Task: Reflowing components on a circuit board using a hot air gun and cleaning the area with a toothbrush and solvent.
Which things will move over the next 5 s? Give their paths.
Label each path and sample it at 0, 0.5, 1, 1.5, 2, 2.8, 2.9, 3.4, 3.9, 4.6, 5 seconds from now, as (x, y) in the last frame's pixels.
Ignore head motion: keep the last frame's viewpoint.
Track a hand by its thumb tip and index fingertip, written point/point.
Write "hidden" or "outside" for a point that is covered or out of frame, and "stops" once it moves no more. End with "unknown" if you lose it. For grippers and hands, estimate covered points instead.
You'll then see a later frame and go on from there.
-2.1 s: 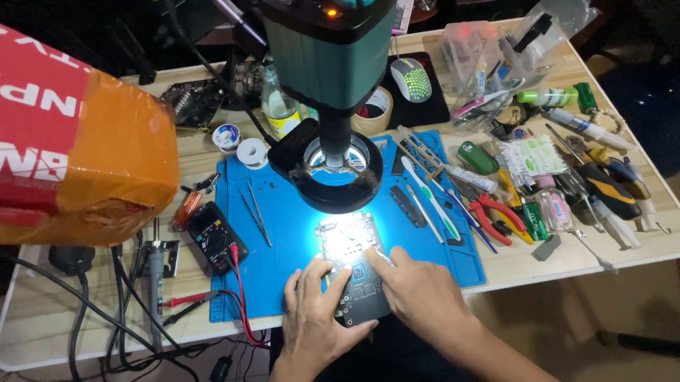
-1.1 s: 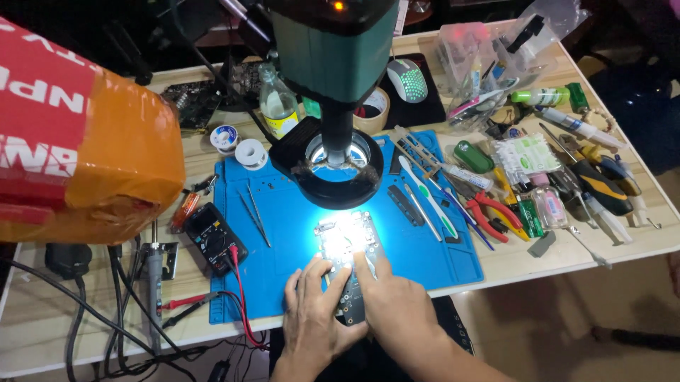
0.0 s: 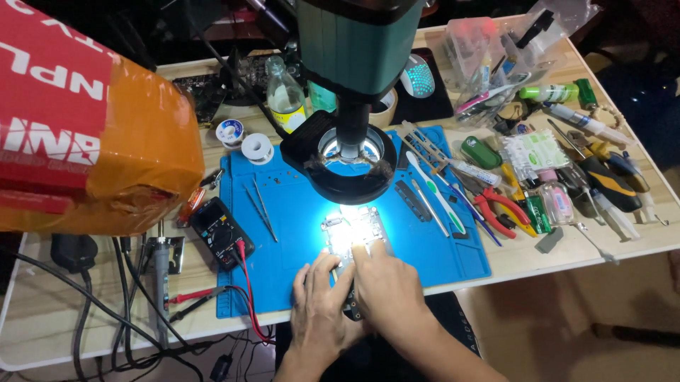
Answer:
white and blue toothbrush with green bristles: (361, 244) (368, 250) (376, 247) (379, 247) (399, 239) (412, 233) (414, 233) (421, 232) (419, 234) (422, 229) (435, 222)
clear solvent bottle with yellow label: (285, 100) (285, 100) (285, 100) (285, 100) (285, 100) (285, 100) (285, 100) (285, 100) (284, 103) (306, 147) (323, 181)
left hand: (386, 314)/(354, 264) (381, 310)/(356, 265) (379, 314)/(356, 267) (381, 316)/(355, 267) (381, 318)/(356, 267) (380, 322)/(349, 262) (357, 287)/(328, 244) (294, 120)/(249, 95) (275, 110)/(259, 100) (302, 130)/(285, 117) (332, 172)/(318, 151)
right hand: (361, 268)/(360, 265) (380, 280)/(361, 249) (387, 274)/(370, 243) (394, 275)/(376, 246) (414, 266)/(393, 231) (418, 260)/(417, 227) (419, 262)/(422, 232) (431, 259)/(431, 239) (429, 260)/(429, 240) (432, 256)/(430, 231) (470, 245)/(462, 231)

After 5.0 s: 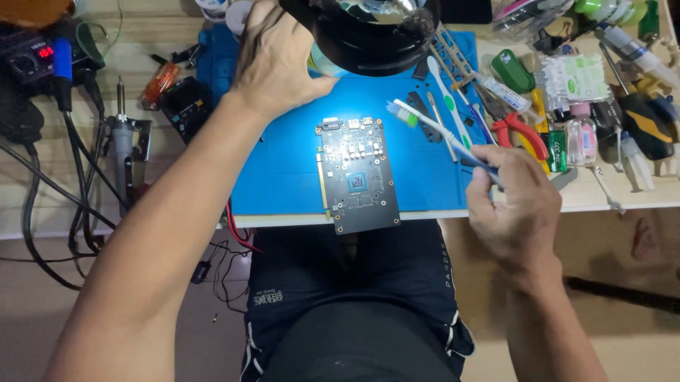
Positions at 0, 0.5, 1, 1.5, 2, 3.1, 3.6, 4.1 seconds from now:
white and blue toothbrush with green bristles: (448, 138) (439, 100) (415, 91) (395, 88) (407, 80) (484, 152) (478, 206) (397, 156)
clear solvent bottle with yellow label: (324, 62) (336, 73) (347, 76) (344, 76) (335, 65) hidden hidden hidden
left hand: (334, 64)/(321, 28) (323, 70)/(319, 45) (321, 70)/(330, 52) (317, 63)/(338, 35) (309, 57)/(321, 33) unknown
right hand: (483, 168)/(478, 150) (501, 120)/(467, 110) (456, 93)/(423, 81) (420, 89)/(410, 91) (456, 77)/(444, 100) (513, 181)/(507, 170) (494, 237)/(495, 222) (421, 178)/(403, 163)

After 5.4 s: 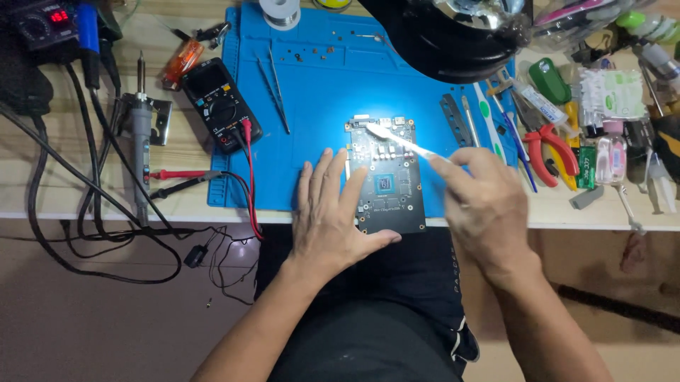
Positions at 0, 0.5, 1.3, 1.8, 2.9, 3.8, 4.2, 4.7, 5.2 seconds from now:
white and blue toothbrush with green bristles: (425, 154) (426, 149) (444, 145) (394, 161) (380, 174) (384, 169) (378, 170) (401, 168) (387, 155)
left hand: (397, 239)/(364, 171) (399, 238)/(365, 171) (397, 239)/(364, 172) (396, 232)/(367, 172) (370, 212)/(367, 173) (356, 214)/(370, 171) (394, 232)/(366, 173) (399, 237)/(367, 173) (398, 238)/(368, 173)
right hand: (453, 172)/(432, 155) (463, 165)/(439, 152) (476, 165)/(453, 148) (398, 200)/(396, 173) (381, 205)/(378, 189) (383, 205)/(379, 188) (398, 203)/(387, 182) (420, 196)/(403, 179) (413, 179)/(392, 165)

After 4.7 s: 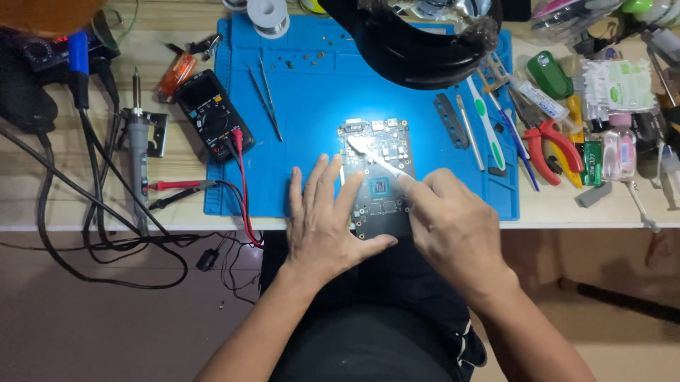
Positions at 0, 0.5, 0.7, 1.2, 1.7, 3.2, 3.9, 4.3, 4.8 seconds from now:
white and blue toothbrush with green bristles: (394, 171) (380, 157) (402, 161) (403, 153) (438, 149) (450, 164) (423, 176) (437, 176) (438, 173)
right hand: (414, 198)/(397, 181) (407, 182)/(385, 168) (428, 181)/(405, 166) (439, 175)/(415, 160) (461, 179)/(440, 160) (469, 192)/(453, 171) (432, 202)/(424, 179) (451, 208)/(438, 187) (463, 205)/(446, 185)

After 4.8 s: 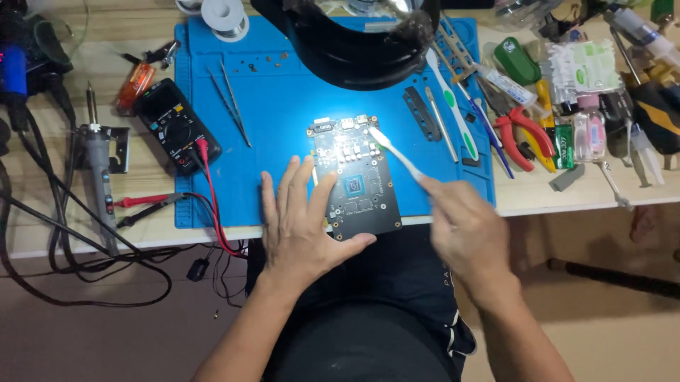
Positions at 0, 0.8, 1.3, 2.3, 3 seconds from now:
white and blue toothbrush with green bristles: (412, 170) (432, 144) (385, 158) (360, 172) (387, 172)
right hand: (440, 201)/(421, 181) (464, 159)/(434, 150) (407, 189)/(390, 172) (369, 205)/(363, 182) (398, 206)/(390, 183)

